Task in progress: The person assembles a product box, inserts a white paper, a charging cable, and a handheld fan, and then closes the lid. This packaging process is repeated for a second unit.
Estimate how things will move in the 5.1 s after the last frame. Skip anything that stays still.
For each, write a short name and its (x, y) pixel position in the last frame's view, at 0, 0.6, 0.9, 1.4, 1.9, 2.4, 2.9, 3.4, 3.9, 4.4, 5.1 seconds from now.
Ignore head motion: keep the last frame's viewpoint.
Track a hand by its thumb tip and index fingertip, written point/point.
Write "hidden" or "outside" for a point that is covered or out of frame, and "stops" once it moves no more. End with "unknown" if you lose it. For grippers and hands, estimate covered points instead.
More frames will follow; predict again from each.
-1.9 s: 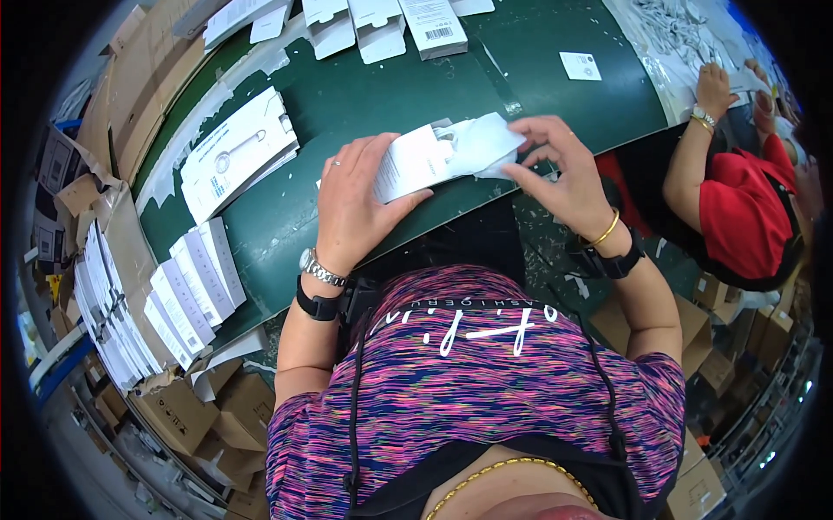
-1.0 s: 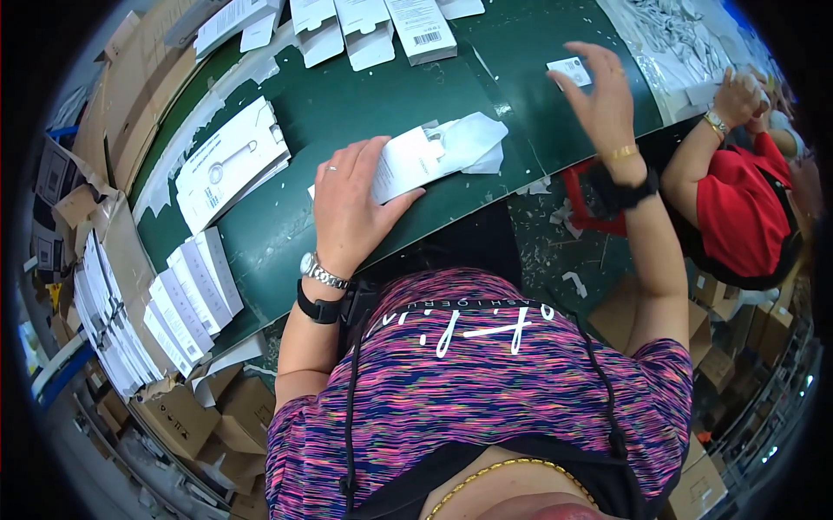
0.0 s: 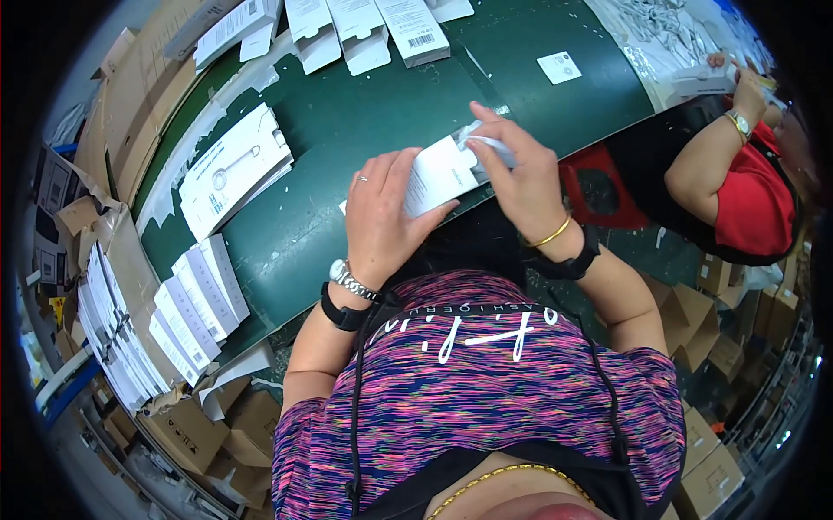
white fan product box: (427, 179) (419, 172) (409, 161) (397, 154) (413, 151) (432, 159) (441, 164) (440, 163) (427, 152) (419, 149) (408, 123)
white wrapping paper: (484, 146) (457, 146) hidden hidden hidden hidden hidden hidden hidden hidden hidden
small white printed card: (558, 68) (558, 68) (558, 68) (549, 69) (543, 73) (508, 113) (482, 132) (457, 144) (434, 134) (418, 137) hidden
left hand: (442, 203)/(414, 150) (438, 195)/(404, 144) (427, 187)/(392, 139) (406, 180)/(366, 141) (417, 184)/(377, 137) (439, 188)/(406, 137) (447, 193)/(417, 140) (450, 191)/(419, 137) (443, 175)/(404, 125) (439, 169)/(389, 122) (415, 162)/(375, 99)
right hand: (472, 149)/(473, 134) (467, 157)/(466, 142) (464, 138)/(467, 124) (529, 83)/(571, 72) (543, 80)/(551, 75) (503, 131)/(527, 96) (487, 150)/(499, 120) (479, 157)/(471, 137) (471, 148)/(457, 131) (464, 150)/(436, 138) (456, 112)/(449, 79)

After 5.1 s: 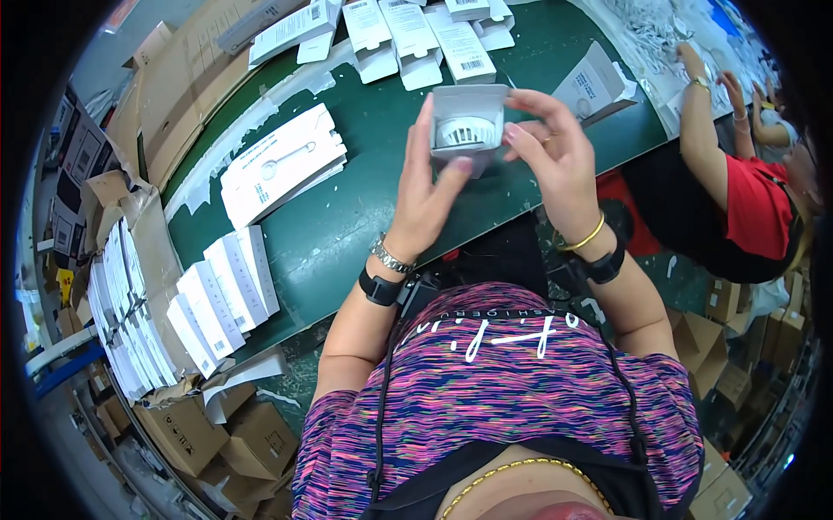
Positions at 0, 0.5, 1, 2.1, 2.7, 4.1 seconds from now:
white fan product box: (467, 133) (477, 250) (484, 273) (482, 270) (481, 293) (484, 192)
left hand: (472, 168)/(435, 110) (485, 274)/(482, 213) (499, 302)/(495, 257) (494, 256)/(511, 260) (494, 292)/(507, 287) (469, 181)/(480, 146)
right hand: (512, 126)/(506, 98) (511, 255)/(516, 239) (531, 281)/(536, 273) (554, 253)/(539, 246) (544, 294)/(536, 284) (512, 181)/(498, 155)

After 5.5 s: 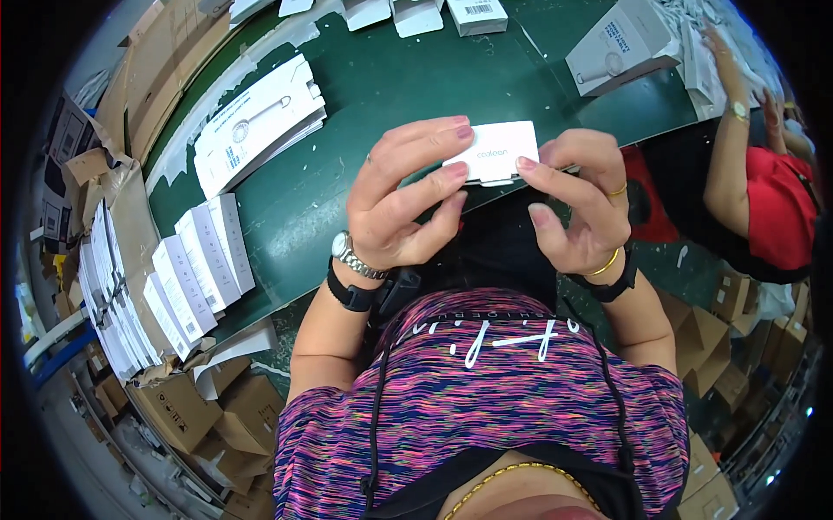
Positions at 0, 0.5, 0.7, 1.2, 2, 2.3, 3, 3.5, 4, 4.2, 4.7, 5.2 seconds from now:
white fan product box: (495, 156) (489, 152) (488, 153) (473, 136) (162, 300) (160, 306) stops
white fan product box: (621, 49) (621, 49) (621, 49) (621, 49) (621, 49) (621, 49) (485, 96) (493, 129) (498, 139) (508, 138) (496, 140) (511, 144)
left hand: (455, 185)/(467, 171) (471, 184)/(461, 147) (476, 185)/(464, 150) (478, 165)/(449, 123) (163, 307)/(147, 301) (168, 271)/(144, 262) (512, 131)/(468, 62) (467, 136)/(457, 77) (466, 135)/(490, 79) (484, 138)/(513, 80) (477, 161)/(506, 105) (478, 156)/(483, 135)
right hand: (527, 188)/(524, 171) (499, 182)/(511, 181) (499, 181)/(518, 169) (502, 142)/(508, 117) (499, 157)/(498, 134) (621, 94)/(658, 80) (497, 146)/(538, 85) (522, 124)/(510, 85) (497, 119)/(494, 77) (550, 134)/(553, 71) (546, 153)/(550, 116) (532, 160)/(542, 148)

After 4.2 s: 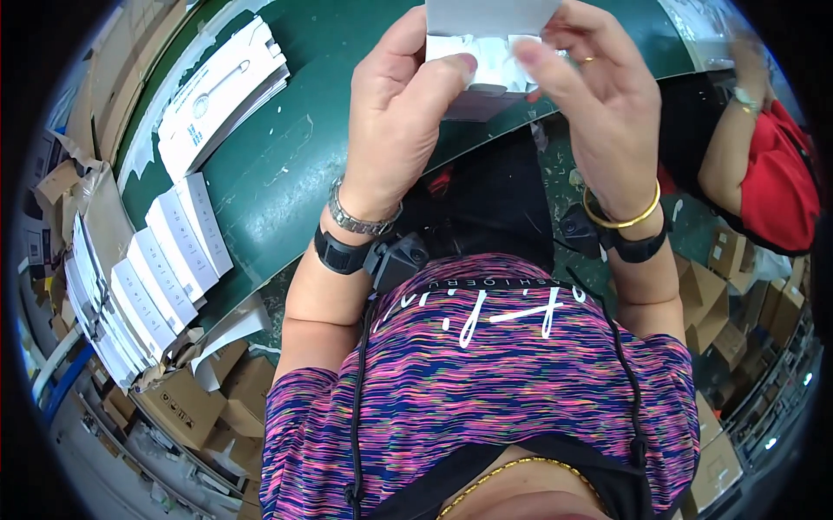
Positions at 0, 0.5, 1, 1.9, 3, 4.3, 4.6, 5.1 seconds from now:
white fan product box: (484, 68) (469, 72) (487, 74) (482, 72) (486, 88) (481, 71) (389, 117) (151, 295)
left hand: (455, 69)/(484, 4) (447, 93)/(477, 27) (450, 91)/(452, 63) (471, 114)/(448, 67) (455, 95)/(475, 62) (472, 100)/(468, 28) (421, 158)/(367, 74) (170, 267)/(145, 266)
right hand: (535, 54)/outside (531, 83)/(533, 40) (515, 92)/(526, 74) (532, 114)/(526, 87) (488, 118)/(508, 113) (510, 67)/(522, 32) (474, 61)/(463, 32) (533, 53)/(563, 21)

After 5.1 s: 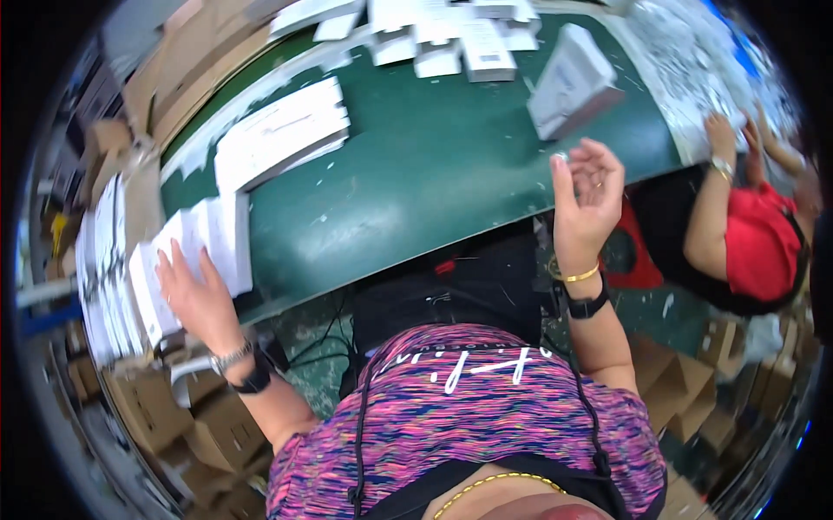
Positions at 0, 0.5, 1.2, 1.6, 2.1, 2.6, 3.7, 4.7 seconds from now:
white fan product box: (571, 86) (568, 112) (489, 158) (496, 159) (502, 166) (499, 178) stops
left hand: (201, 253)/(178, 241) (481, 192)/(471, 132) (451, 168)/(453, 118) (475, 162)/(494, 121) (485, 156)/(512, 125) (456, 150)/(488, 106) (482, 196)/(476, 137) (488, 194)/(497, 150)
right hand: (553, 162)/(581, 136) (515, 137)/(544, 97) (532, 148)/(514, 129) (516, 153)/(517, 124) (534, 178)/(531, 148) (518, 184)/(527, 159) (498, 203)/(514, 194) (503, 196)/(533, 175)

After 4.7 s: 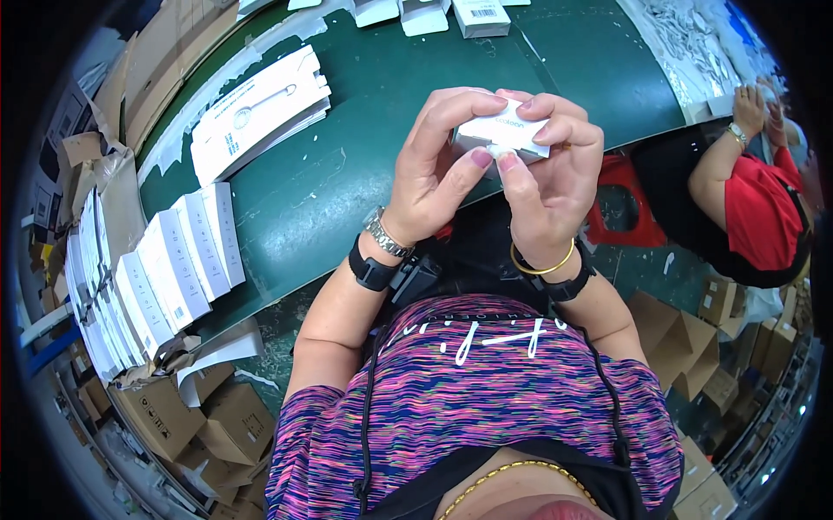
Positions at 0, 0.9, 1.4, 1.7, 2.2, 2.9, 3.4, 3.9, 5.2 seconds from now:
white fan product box: (502, 135) (504, 125) (512, 123) (331, 173) (231, 227) stops
flat unfolded white box: (259, 109) (259, 109) (259, 109) (259, 109) (259, 109) (259, 109) (259, 109) (292, 66) (464, 196)
left hand: (489, 156)/(495, 106) (448, 142)/(443, 98) (518, 167)/(459, 78) (380, 189)/(309, 137) (289, 203)/(246, 185) (325, 186)/(304, 160) (340, 124)/(315, 85) (314, 84)/(277, 46) (447, 231)/(481, 148)
right hand: (506, 158)/(540, 132) (484, 148)/(491, 122) (546, 102)/(540, 85) (483, 120)/(469, 100) (410, 133)/(392, 110) (310, 111)/(256, 71) (391, 113)/(379, 81) (490, 141)/(483, 131) (515, 180)/(495, 147)

